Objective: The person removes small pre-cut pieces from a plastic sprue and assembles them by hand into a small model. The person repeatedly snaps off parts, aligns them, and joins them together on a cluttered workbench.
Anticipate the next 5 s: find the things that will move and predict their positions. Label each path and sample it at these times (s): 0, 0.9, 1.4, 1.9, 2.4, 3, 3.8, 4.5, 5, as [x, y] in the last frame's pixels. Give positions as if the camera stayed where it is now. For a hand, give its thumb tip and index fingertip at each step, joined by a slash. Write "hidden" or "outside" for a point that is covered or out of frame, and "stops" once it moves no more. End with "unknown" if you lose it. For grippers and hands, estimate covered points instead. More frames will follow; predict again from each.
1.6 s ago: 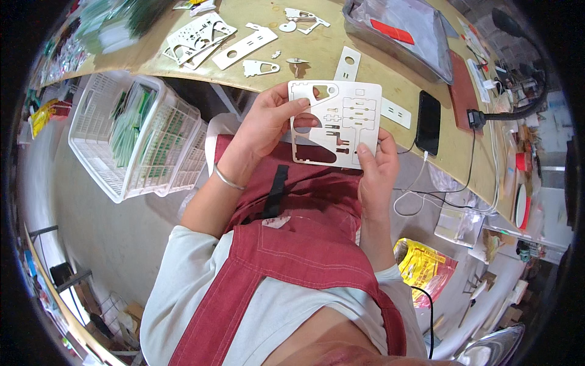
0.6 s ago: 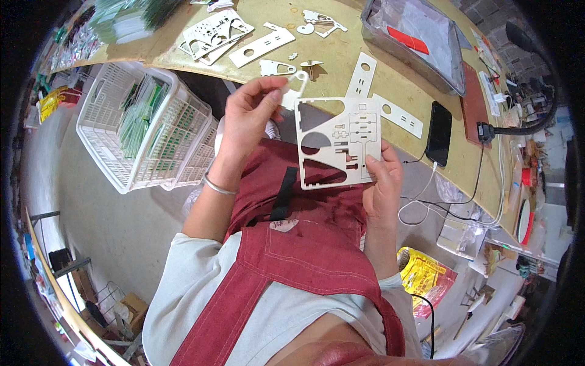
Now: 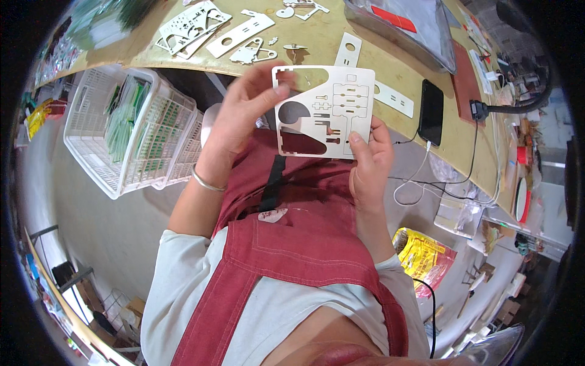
cream pre-cut sprue sheet: [324, 113] [320, 130] [315, 135] [312, 144] [313, 152] [313, 148] [314, 150] [316, 151] [309, 141]
left hand: [280, 84]/[284, 71] [320, 129]/[329, 116] [313, 131]/[324, 121] [310, 136]/[321, 126] [314, 143]/[328, 135] [314, 142]/[328, 133] [315, 145]/[327, 136] [306, 124]/[325, 130] [303, 121]/[313, 126]
right hand: [351, 135]/[356, 114] [341, 126]/[348, 93] [333, 130]/[340, 102] [331, 134]/[335, 103] [335, 144]/[336, 112] [338, 140]/[337, 109] [333, 142]/[333, 115] [340, 140]/[326, 108] [337, 133]/[326, 102]

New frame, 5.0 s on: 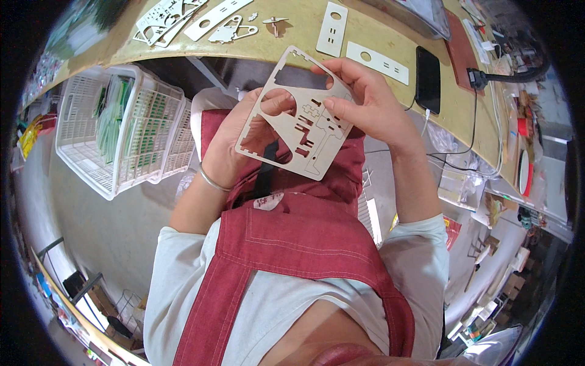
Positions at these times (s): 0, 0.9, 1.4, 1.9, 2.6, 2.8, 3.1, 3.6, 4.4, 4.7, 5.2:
cream pre-cut sprue sheet: [300, 115] [362, 54] [362, 61] stops
triangular side plate with holes: [226, 28] [226, 28] [226, 28] [226, 30] [238, 35] [245, 40] [256, 48] [254, 64] [266, 74] [271, 72] [262, 82]
left hand: [290, 93]/[302, 99] [279, 73]/[287, 77] [273, 73]/[278, 76] [222, 43]/[216, 42] [224, 53]/[222, 53] [230, 56]/[228, 57] [238, 60]/[234, 65] [239, 65]/[238, 69] [245, 76]/[242, 80] [251, 77]/[244, 79] [248, 80]/[243, 90]
right hand: [328, 103]/[313, 72] [337, 68]/[330, 55] [284, 72]/[289, 71] [250, 65]/[252, 59] [248, 42]/[249, 32] [251, 50]/[251, 42] [257, 58]/[258, 52] [266, 77]/[257, 58] [265, 89]/[263, 67] [272, 86]/[268, 65] [268, 95]/[261, 77]

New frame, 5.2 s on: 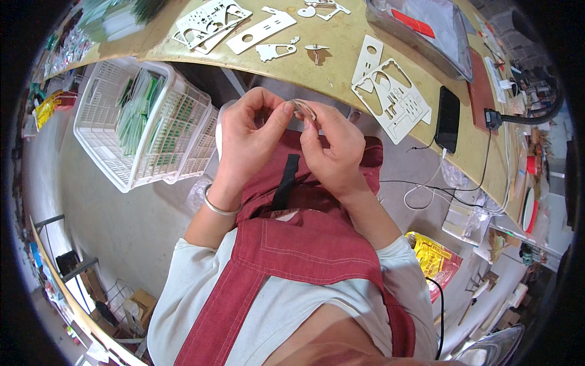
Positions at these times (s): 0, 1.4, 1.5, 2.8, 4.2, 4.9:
triangular side plate with holes: [303, 110] [319, 105] [318, 105] [311, 112] [313, 125] [312, 124]
left hand: [290, 105]/[283, 114] [296, 105]/[293, 111] [296, 105]/[293, 110] [294, 112]/[288, 115] [295, 112]/[303, 130] [297, 117]/[306, 118]
right hand: [306, 123]/[303, 105] [316, 114]/[314, 101] [315, 114]/[313, 101] [305, 124]/[306, 116] [320, 134]/[318, 116] [322, 130]/[324, 107]

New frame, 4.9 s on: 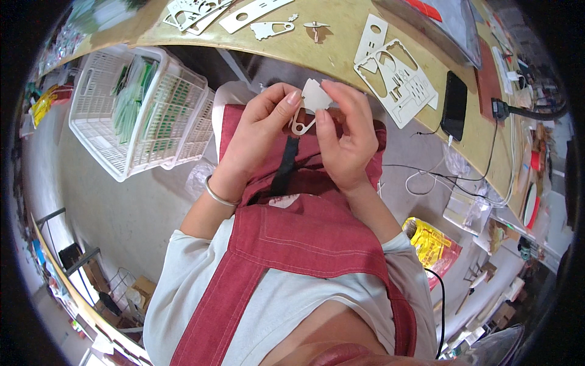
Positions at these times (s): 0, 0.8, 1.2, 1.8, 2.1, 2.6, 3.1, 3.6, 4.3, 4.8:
triangular side plate with holes: [310, 105] [313, 109] [313, 109] [314, 107] [314, 104] [297, 97] [234, 65] [225, 63] [253, 68] [243, 64]
triangular side plate with holes: [271, 29] [271, 29] [271, 29] [271, 29] [271, 29] [271, 29] [271, 29] [273, 26] [367, 76] outside
left hand: [294, 97]/[305, 99] [309, 116]/[312, 97] [309, 115]/[312, 101] [305, 114]/[309, 102] [303, 113]/[308, 103] [300, 103]/[301, 87] [224, 67]/[235, 58] [217, 68]/[224, 56] [239, 69]/[247, 60] [235, 65]/[244, 58]
right hand: [322, 112]/[324, 87] [323, 111]/[321, 105] [321, 111]/[319, 106] [321, 110]/[327, 100] [319, 108]/[325, 99] [312, 91]/[316, 82] [271, 43]/[278, 25] [272, 34]/[285, 18] [371, 86]/[364, 74] [351, 6]/[354, 1]

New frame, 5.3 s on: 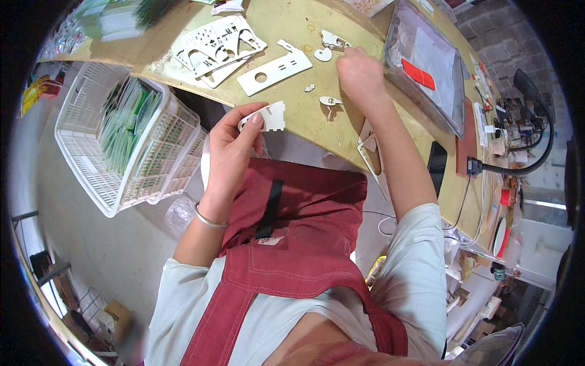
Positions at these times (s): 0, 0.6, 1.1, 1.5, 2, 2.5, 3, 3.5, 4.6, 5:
triangular side plate with holes: [265, 117] [309, 132] [337, 154] [346, 161] [348, 172] [342, 174] [335, 175] [334, 168] [334, 172] [332, 173]
triangular side plate with holes: [365, 84] [352, 131] [372, 159] [374, 162] [376, 157] [369, 156] [360, 162] [358, 156] [362, 190] [343, 189]
T-shaped cream lever piece: [348, 82] [341, 121] [357, 148] [362, 153] [358, 149] [349, 151] [345, 156] [353, 146] [350, 197] [349, 212]
tiny cream peg: hidden [314, 129] hidden hidden hidden [346, 165] hidden hidden hidden hidden
left hand: [259, 116]/[267, 106] [305, 142]/[307, 122] [324, 160]/[335, 149] [333, 175]/[345, 156] [327, 183]/[348, 162] [330, 188]/[341, 165] [321, 189]/[331, 165] [329, 182]/[332, 159] [331, 181]/[336, 180] [325, 186]/[332, 182]
right hand: [348, 71]/[347, 70] [330, 151]/[337, 138] [342, 175]/[353, 164] [347, 177]/[356, 167] [348, 176]/[357, 164] [342, 178]/[350, 166] [343, 178]/[345, 171] [338, 179]/[339, 168] [375, 183]/[363, 181] [359, 180]/[345, 181]

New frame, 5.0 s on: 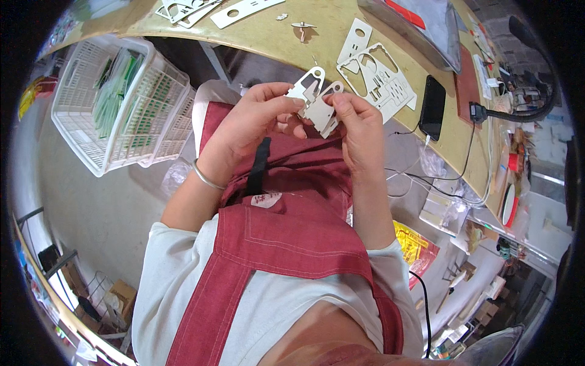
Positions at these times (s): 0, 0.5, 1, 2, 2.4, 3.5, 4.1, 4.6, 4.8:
triangular side plate with holes: [306, 88] [304, 93] [296, 108] [297, 88] [288, 84] stops
triangular side plate with holes: [323, 108] [324, 105] [320, 107] [289, 91] [279, 87] [285, 92] [289, 89] [283, 91] [280, 99]
T-shaped cream lever piece: [328, 128] [324, 132] [319, 141] [295, 126] [292, 127] [316, 114] [314, 117] [308, 117] [303, 122]
left hand: [299, 100]/[309, 101] [296, 99]/[305, 108] [296, 112]/[303, 122] [274, 98]/[293, 105] [272, 98]/[289, 95] [283, 108]/[290, 96] [290, 105]/[269, 78] [286, 105]/[286, 92] [287, 109]/[287, 90]
right hand: [338, 95]/[324, 99] [339, 96]/[327, 97] [337, 102]/[341, 99] [317, 122]/[318, 104] [279, 137]/[305, 96] [308, 112]/[299, 104] [307, 113]/[309, 97] [300, 118]/[309, 96] [294, 121]/[305, 98]

